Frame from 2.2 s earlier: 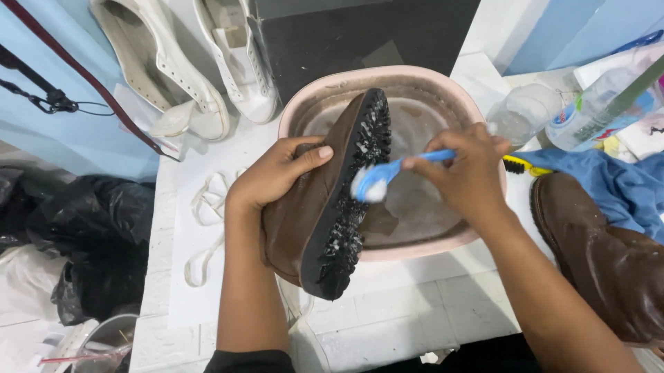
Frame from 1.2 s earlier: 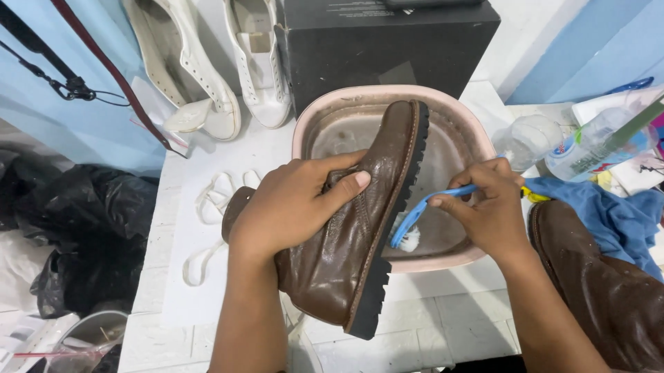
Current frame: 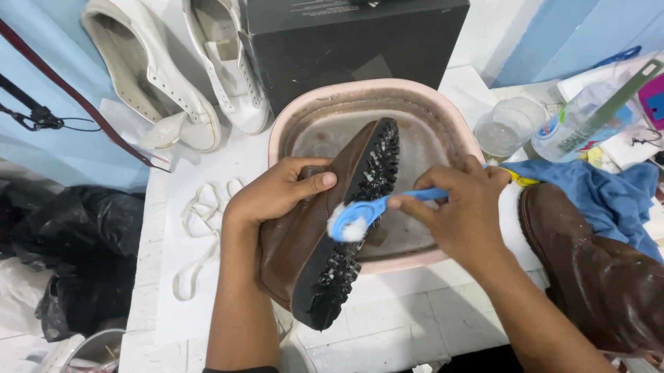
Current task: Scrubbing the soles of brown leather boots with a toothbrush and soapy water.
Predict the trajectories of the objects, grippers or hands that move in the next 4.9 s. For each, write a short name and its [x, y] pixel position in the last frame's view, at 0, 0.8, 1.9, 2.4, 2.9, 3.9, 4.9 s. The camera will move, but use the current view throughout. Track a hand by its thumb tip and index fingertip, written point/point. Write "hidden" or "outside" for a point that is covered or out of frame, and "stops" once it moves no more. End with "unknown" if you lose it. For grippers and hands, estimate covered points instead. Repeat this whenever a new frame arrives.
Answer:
brown leather boot: [328, 226] [320, 228] [330, 228] [314, 205] stops
blue scrub brush: [390, 202] [390, 190] [414, 180] [436, 183] [406, 114] [436, 163] [406, 103]
left hand: [344, 175]/[352, 172] [340, 177]/[353, 175] [342, 178]/[353, 174] [316, 160]/[324, 157] [322, 163]/[330, 160] [322, 163]/[328, 160] [323, 164]/[334, 164]
right hand: [397, 199]/[425, 194] [392, 181]/[421, 174] [415, 173]/[441, 165] [425, 184]/[445, 176] [400, 112]/[422, 102] [430, 174]/[443, 165] [401, 105]/[421, 98]

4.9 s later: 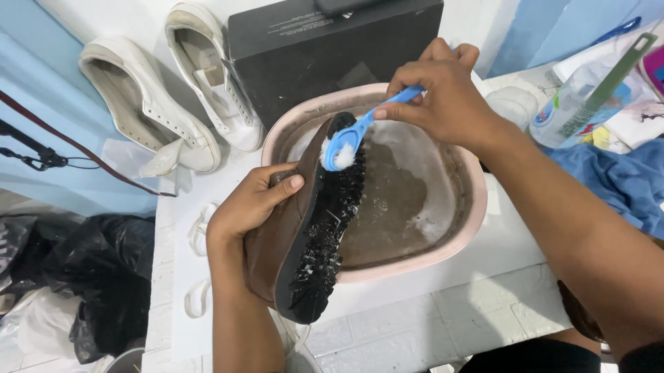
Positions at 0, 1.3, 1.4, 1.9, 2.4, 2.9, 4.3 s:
blue scrub brush: [380, 110] [419, 165] [412, 179] [385, 162] [422, 168] [386, 106] [378, 114]
right hand: [374, 112]/[394, 103] [414, 168]/[428, 160] [408, 181]/[421, 171] [378, 155]/[399, 148] [416, 172]/[430, 162] [376, 115]/[401, 111] [375, 104]/[396, 98]

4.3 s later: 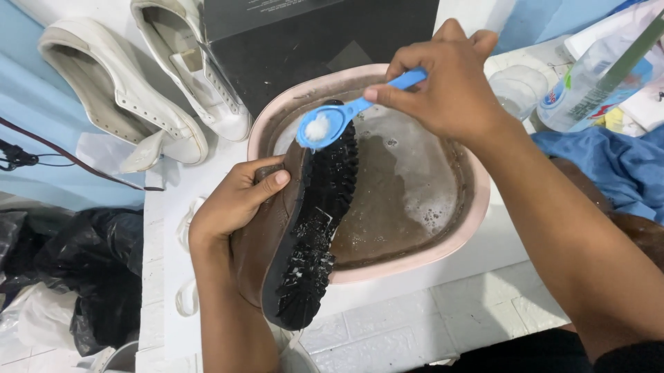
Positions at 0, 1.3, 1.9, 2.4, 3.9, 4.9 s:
brown leather boot: [290, 220] [290, 219] [293, 217] [292, 215] [288, 211] [287, 205]
blue scrub brush: [371, 99] [390, 74] [421, 115] [426, 121] [369, 137] [392, 152]
right hand: [368, 88]/[392, 81] [385, 67]/[404, 67] [416, 104]/[437, 98] [417, 123]/[432, 120] [365, 138]/[381, 130] [383, 155]/[401, 147]

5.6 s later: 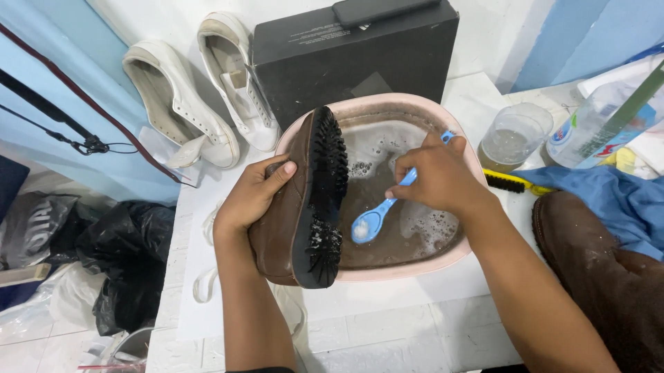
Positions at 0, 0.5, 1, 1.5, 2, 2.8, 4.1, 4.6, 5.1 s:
blue scrub brush: [396, 193] [386, 165] [418, 166] [366, 188] [372, 188] [368, 169] [367, 158] [411, 181] [384, 160]
right hand: [394, 191]/[403, 184] [383, 159]/[398, 153] [415, 169]/[423, 167] [365, 181]/[381, 178] [370, 187]/[385, 182] [358, 177]/[372, 168] [359, 164]/[374, 159] [400, 179]/[418, 175] [377, 162]/[394, 160]

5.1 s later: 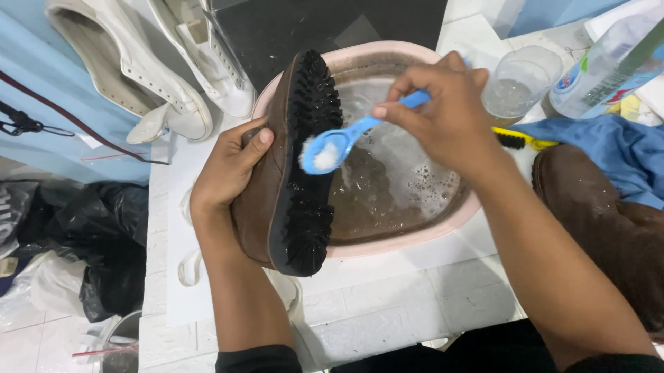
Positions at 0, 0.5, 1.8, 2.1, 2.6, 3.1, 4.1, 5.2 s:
blue scrub brush: [376, 118] [366, 121] [402, 144] [401, 144] [397, 143] [377, 114] [402, 151] [369, 153]
right hand: [368, 121]/[388, 118] [356, 115]/[380, 110] [406, 149]/[408, 142] [403, 146]/[405, 140] [396, 141]/[408, 137] [370, 123]/[389, 110] [400, 156]/[406, 145] [366, 156]/[376, 149]

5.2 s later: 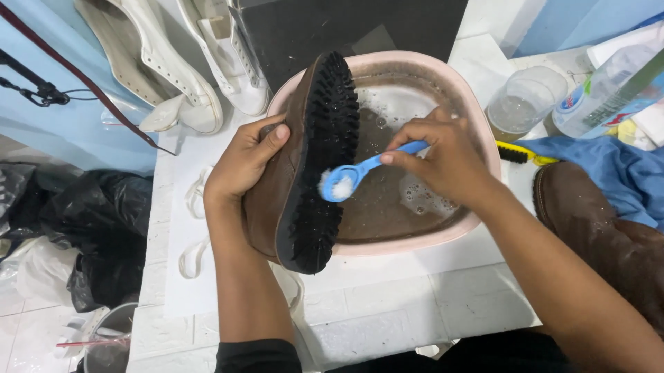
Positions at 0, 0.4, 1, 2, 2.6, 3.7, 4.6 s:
brown leather boot: [299, 168] [300, 173] [301, 172] [298, 173] [297, 174] [277, 183] [280, 189]
blue scrub brush: [386, 157] [422, 162] [401, 154] [432, 156] [393, 173] [490, 139] outside
left hand: [296, 126]/[310, 117] [294, 126]/[310, 130] [296, 127]/[311, 125] [291, 127]/[309, 122] [290, 126]/[308, 121] [285, 138]/[285, 96] [286, 149]/[267, 105]
right hand: [383, 159]/[393, 154] [415, 165]/[431, 161] [392, 160]/[405, 157] [425, 157]/[442, 152] [386, 174]/[395, 170] [492, 132]/[505, 135] outside

